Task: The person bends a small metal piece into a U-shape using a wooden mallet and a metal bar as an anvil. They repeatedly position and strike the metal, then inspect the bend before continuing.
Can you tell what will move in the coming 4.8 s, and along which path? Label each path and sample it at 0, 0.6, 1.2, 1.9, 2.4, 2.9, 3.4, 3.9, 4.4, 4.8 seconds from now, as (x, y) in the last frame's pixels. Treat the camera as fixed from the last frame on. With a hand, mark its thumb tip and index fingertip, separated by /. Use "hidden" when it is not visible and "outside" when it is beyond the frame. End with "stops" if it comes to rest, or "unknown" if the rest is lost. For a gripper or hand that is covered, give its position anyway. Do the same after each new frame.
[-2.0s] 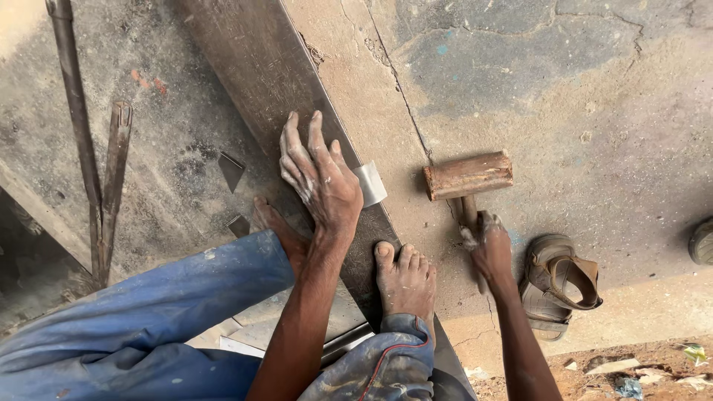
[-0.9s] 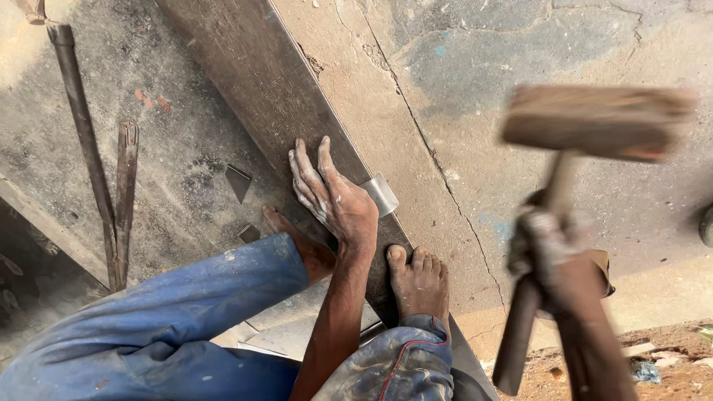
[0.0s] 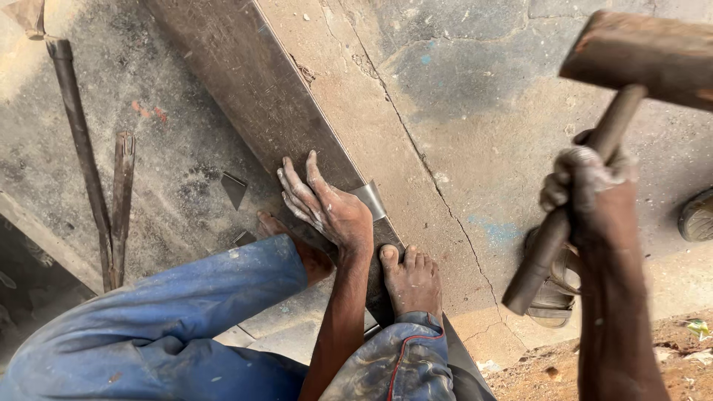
wooden mallet: (637, 91) (432, 186) (472, 130) (461, 123) (434, 158) (434, 158) (434, 158) (490, 111) (454, 137) (399, 163)
small bent sheet-metal piece: (368, 203) (366, 204) (367, 204) (366, 197) (409, 120) (397, 158) (378, 152) (376, 157) (374, 159) (364, 166)
left hand: (322, 180)/(311, 152) (320, 178)/(309, 149) (324, 176)/(309, 149) (327, 162)/(311, 143) (306, 86)/(315, 107) (391, 169)/(378, 172) (367, 169)/(356, 156) (364, 176)/(359, 179) (365, 175)/(357, 185) (362, 179)/(355, 189)
right hand: (548, 160)/(555, 151) (485, 211)/(479, 202) (488, 188)/(477, 183) (457, 168)/(462, 157) (432, 146)/(415, 134) (459, 119)/(448, 102) (496, 152)/(502, 131) (547, 174)/(550, 143) (524, 197)/(519, 194) (470, 217)/(462, 207)

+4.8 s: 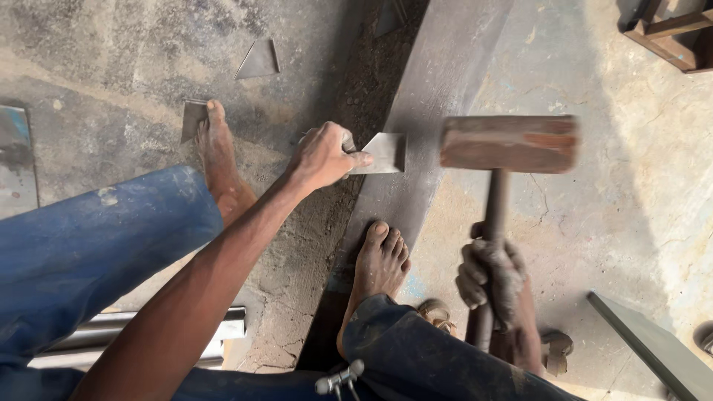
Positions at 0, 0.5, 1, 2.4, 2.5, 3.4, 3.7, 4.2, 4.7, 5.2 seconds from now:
wooden mallet: (502, 165) (671, 174) (679, 166) (694, 155) (688, 159) (580, 162) (451, 151) (463, 166) (452, 178) (441, 193)
left hand: (371, 161)/(353, 164) (367, 169)/(358, 164) (371, 171)/(360, 168) (370, 169)/(358, 164) (373, 168)/(361, 156) (370, 162)/(360, 155) (377, 166)/(371, 143) (383, 169)/(373, 155) (380, 170)/(367, 155) (380, 168)/(369, 160)
right hand: (483, 243)/(471, 234) (560, 246)/(566, 236) (560, 245)/(557, 242) (602, 263)/(604, 252) (580, 260)/(582, 241) (525, 260)/(527, 242) (464, 232)/(474, 215) (447, 232)/(450, 224) (444, 255)/(443, 249) (433, 262)/(439, 257)

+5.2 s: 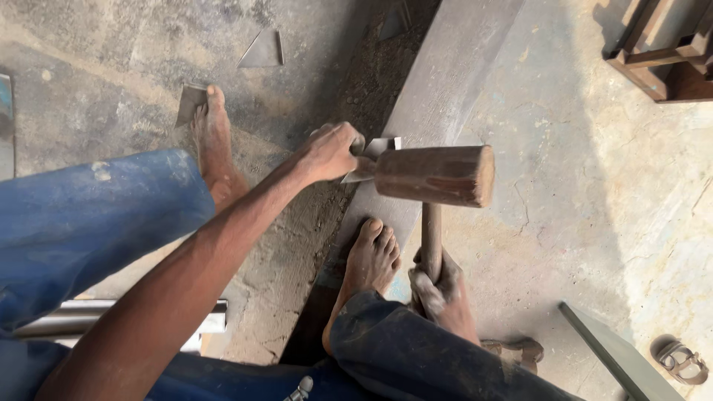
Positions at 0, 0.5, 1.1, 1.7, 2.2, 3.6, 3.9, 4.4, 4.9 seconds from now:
wooden mallet: (433, 195) (497, 197) (544, 200) (493, 186) (439, 220) (418, 226) stops
small bent sheet-metal piece: (377, 154) (379, 158) (376, 158) (374, 151) (375, 148) (422, 159) (424, 169) (407, 163) (366, 147)
left hand: (373, 168)/(363, 159) (365, 174)/(361, 149) (358, 168)/(355, 144) (358, 162)/(350, 148) (360, 152)/(356, 143) (388, 151)/(399, 148) (392, 157)/(402, 153) (393, 163)/(388, 154) (358, 157)/(352, 128)
right hand: (421, 262)/(427, 257) (488, 292)/(481, 279) (496, 290)/(493, 263) (455, 261)/(464, 241) (425, 267)/(430, 257) (423, 174)/(436, 156) (427, 187)/(447, 176) (442, 182)/(450, 174) (391, 254)/(400, 251)

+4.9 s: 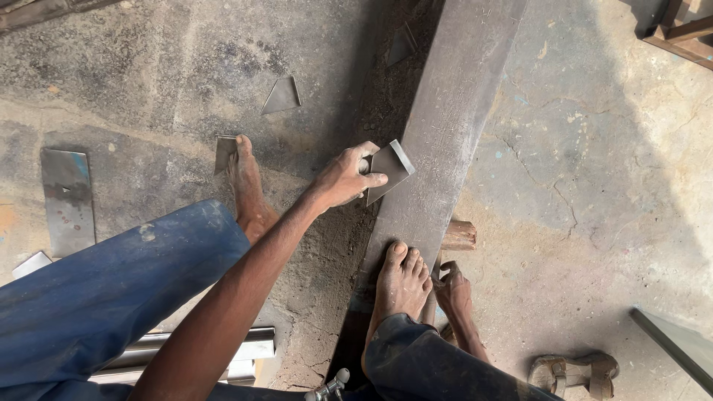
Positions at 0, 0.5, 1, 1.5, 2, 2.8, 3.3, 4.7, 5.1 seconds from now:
wooden mallet: (448, 244) (453, 235) (627, 199) (606, 170) (508, 193) (495, 222) (495, 222) (559, 166) (457, 184)
small bent sheet-metal piece: (390, 168) (397, 168) (396, 183) (396, 179) (390, 170) (461, 192) (405, 182) (416, 199) (425, 201)
left hand: (383, 179)/(375, 151) (388, 177)/(380, 167) (387, 186)/(377, 179) (384, 190)/(376, 176) (378, 168)/(382, 184) (432, 189)/(455, 184) (384, 136)/(382, 119) (404, 152)/(413, 185) (406, 148)/(421, 176)
right hand: (431, 271)/(441, 266) (440, 267)/(435, 266) (577, 276)/(562, 238) (557, 257)/(545, 246) (487, 276)/(486, 265) (507, 220)/(486, 211) (426, 197)/(425, 181) (544, 246)/(565, 229) (502, 237)/(514, 229)

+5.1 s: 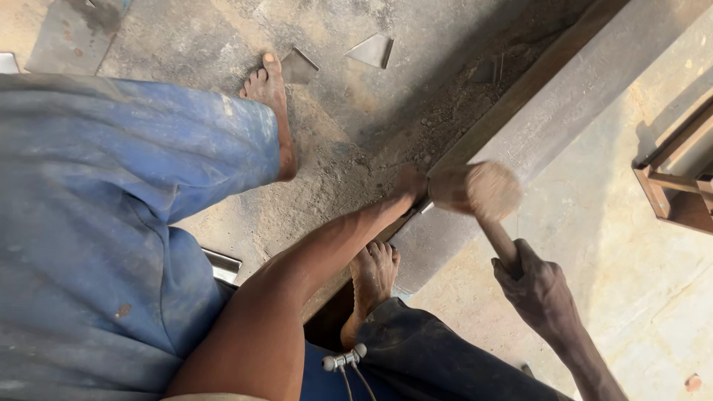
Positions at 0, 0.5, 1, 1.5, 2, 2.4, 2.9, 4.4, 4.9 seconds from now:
wooden mallet: (480, 204) (465, 214) (488, 206) (528, 212) (573, 229) (529, 224) (513, 217) (593, 242) (629, 254)
small bent sheet-metal piece: (423, 206) (420, 212) (428, 206) (432, 201) (429, 199) (427, 198) (422, 206) (436, 196) (437, 196)
left hand: (432, 153)/(431, 183) (429, 161)/(432, 190) (430, 158)/(435, 186) (429, 152)/(428, 182) (427, 148)/(423, 174) (424, 146)/(416, 176) (422, 195)/(419, 195) (443, 191)/(431, 190) (442, 188)/(429, 194)
right hand: (502, 262)/(511, 260) (498, 263)/(507, 261) (511, 275)/(521, 266) (521, 283)/(528, 279) (524, 284)/(525, 282) (497, 284)/(508, 286) (494, 276)/(507, 277) (560, 301)/(555, 306) (566, 294)/(559, 316)

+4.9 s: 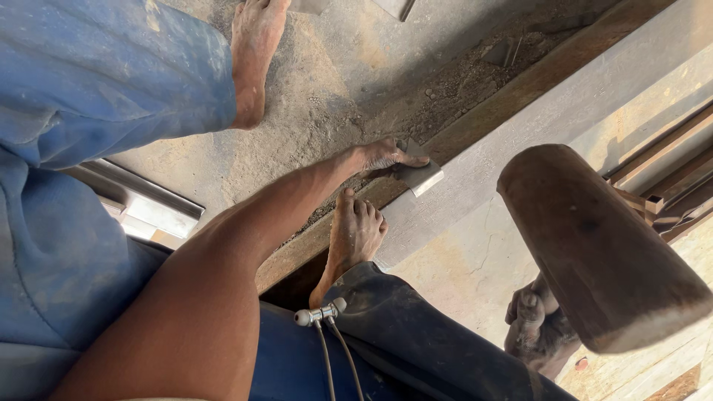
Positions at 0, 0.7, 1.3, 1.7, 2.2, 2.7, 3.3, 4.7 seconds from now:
wooden mallet: (590, 256) (503, 211) (675, 275) (634, 268) (526, 236) (486, 225) (552, 239) (396, 236)
small bent sheet-metal piece: (420, 173) (424, 178) (419, 176) (417, 177) (415, 176) (416, 177) (421, 186) (443, 155)
left hand: (428, 165)/(412, 169) (429, 165)/(415, 170) (426, 165)/(414, 173) (423, 165)/(411, 143) (420, 152)/(416, 169) (420, 164)/(405, 180) (424, 175)/(413, 187) (425, 151)/(422, 160)
right hand: (530, 284)/(516, 303) (491, 265)/(488, 276) (539, 293)/(523, 299) (508, 281)/(503, 280) (503, 277)/(484, 281) (464, 265)/(457, 274) (513, 276)/(505, 292) (376, 264)/(381, 273)

